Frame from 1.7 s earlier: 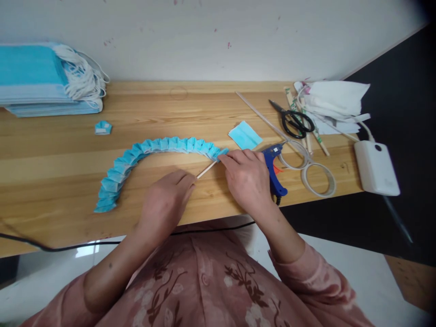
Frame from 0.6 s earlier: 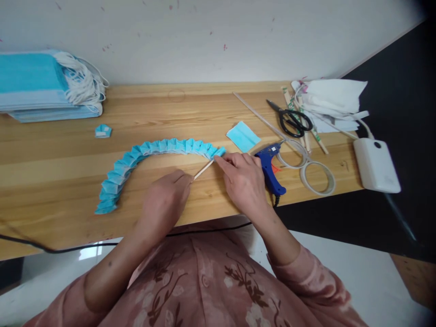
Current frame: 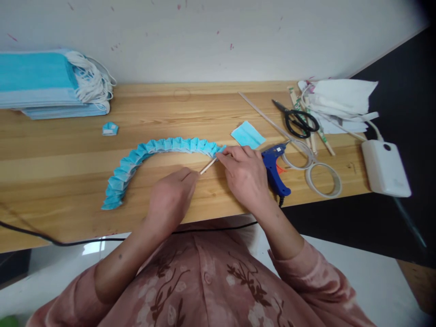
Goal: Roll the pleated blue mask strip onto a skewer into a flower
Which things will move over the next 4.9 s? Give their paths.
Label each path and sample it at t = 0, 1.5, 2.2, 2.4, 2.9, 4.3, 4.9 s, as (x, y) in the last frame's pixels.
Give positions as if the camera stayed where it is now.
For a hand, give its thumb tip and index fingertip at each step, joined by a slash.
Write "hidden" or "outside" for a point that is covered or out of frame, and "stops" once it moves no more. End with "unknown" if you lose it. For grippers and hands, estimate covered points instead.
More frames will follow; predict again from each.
blue hot glue gun: (272, 162) (272, 162) (272, 162) (267, 161) (297, 156) (234, 148) (235, 150)
right hand: (229, 161)/(216, 156) (234, 156)/(216, 150) (243, 159)/(228, 147) (269, 163)/(269, 146) (287, 168)/(306, 142) (229, 150)/(230, 137) (229, 152)/(230, 139)

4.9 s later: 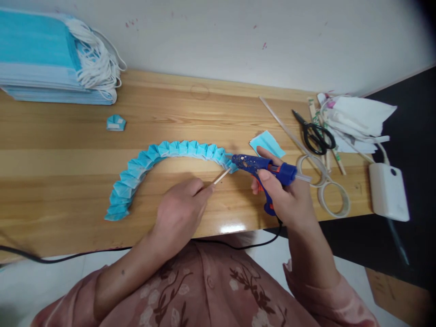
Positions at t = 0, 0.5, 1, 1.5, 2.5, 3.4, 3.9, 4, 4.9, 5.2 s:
pleated blue mask strip: (158, 151) (158, 150) (159, 150) (158, 150) (159, 150) (157, 151) (158, 151) (158, 151) (170, 142) (172, 142)
blue hot glue gun: (266, 168) (264, 169) (276, 165) (258, 163) (268, 163) (248, 157) (247, 155) (245, 154) (318, 184) (287, 184)
right hand: (256, 168)/(253, 151) (251, 171)/(251, 154) (266, 168)/(260, 152) (248, 165)/(244, 148) (251, 166)/(257, 140) (233, 160)/(238, 138) (233, 158)/(236, 138) (231, 158)/(236, 136) (294, 188)/(335, 152) (275, 191)/(303, 164)

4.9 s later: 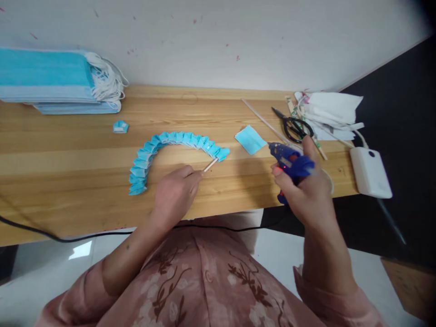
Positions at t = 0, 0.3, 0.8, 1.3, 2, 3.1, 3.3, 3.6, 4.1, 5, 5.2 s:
pleated blue mask strip: (166, 138) (167, 138) (168, 138) (165, 138) (170, 136) (180, 136) (180, 136) (177, 137) (170, 136) stops
blue hot glue gun: (292, 163) (272, 169) (272, 165) stops
right hand: (272, 168)/(302, 134) (262, 177)/(283, 150) (238, 167)/(229, 160) (223, 155)/(218, 156) (213, 180)/(205, 168) (203, 175)/(198, 171) (204, 174)/(197, 170) (210, 176)/(199, 166) (207, 174)/(199, 167) (227, 166)/(217, 155) (228, 165)/(217, 153)

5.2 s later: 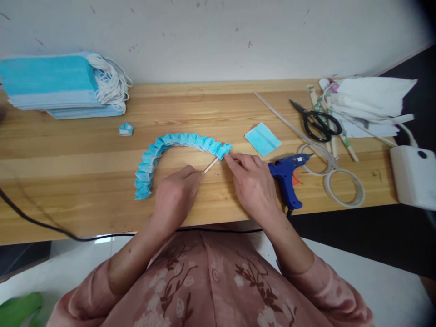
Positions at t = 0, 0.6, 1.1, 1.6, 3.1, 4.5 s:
left hand: (198, 177)/(201, 185) (198, 177)/(201, 182) (199, 178)/(200, 178) (198, 174)/(195, 181) (201, 172)/(202, 174) (199, 172)/(199, 175)
right hand: (236, 168)/(224, 155) (230, 167)/(216, 155) (213, 175)/(206, 168) (215, 175)/(205, 169) (237, 154)/(217, 144) (235, 156)/(217, 149)

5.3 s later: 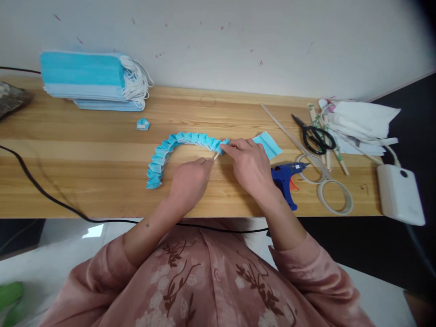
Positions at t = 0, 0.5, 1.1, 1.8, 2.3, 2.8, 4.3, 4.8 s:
wooden skewer: (216, 156) (215, 155) (214, 154) (211, 162) (211, 171) stops
blue hot glue gun: (285, 175) (285, 175) (285, 175) (285, 175) (285, 175) (284, 175) (247, 160) (246, 161)
left hand: (207, 167)/(209, 166) (206, 166)/(209, 165) (205, 168)/(209, 162) (201, 172)/(208, 168) (198, 180)/(206, 175) stops
right hand: (237, 152)/(220, 147) (241, 155)/(223, 147) (231, 151)/(219, 149) (239, 169)/(224, 153) (267, 192)/(256, 175) (277, 184)/(291, 166) (241, 161)/(237, 172) (238, 162)/(234, 160)

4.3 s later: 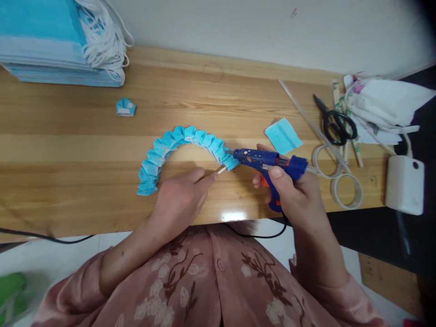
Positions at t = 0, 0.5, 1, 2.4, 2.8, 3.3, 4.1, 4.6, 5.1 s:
blue hot glue gun: (271, 162) (269, 163) (270, 161) (261, 156) (261, 156) (261, 150) (275, 164) (272, 160) hidden
right hand: (264, 164)/(253, 173) (261, 165)/(250, 158) (258, 165)/(254, 151) (246, 159)/(244, 143) (244, 158)/(242, 142) (246, 154)/(249, 171) (261, 168)/(256, 167) (256, 165)/(252, 162) unknown

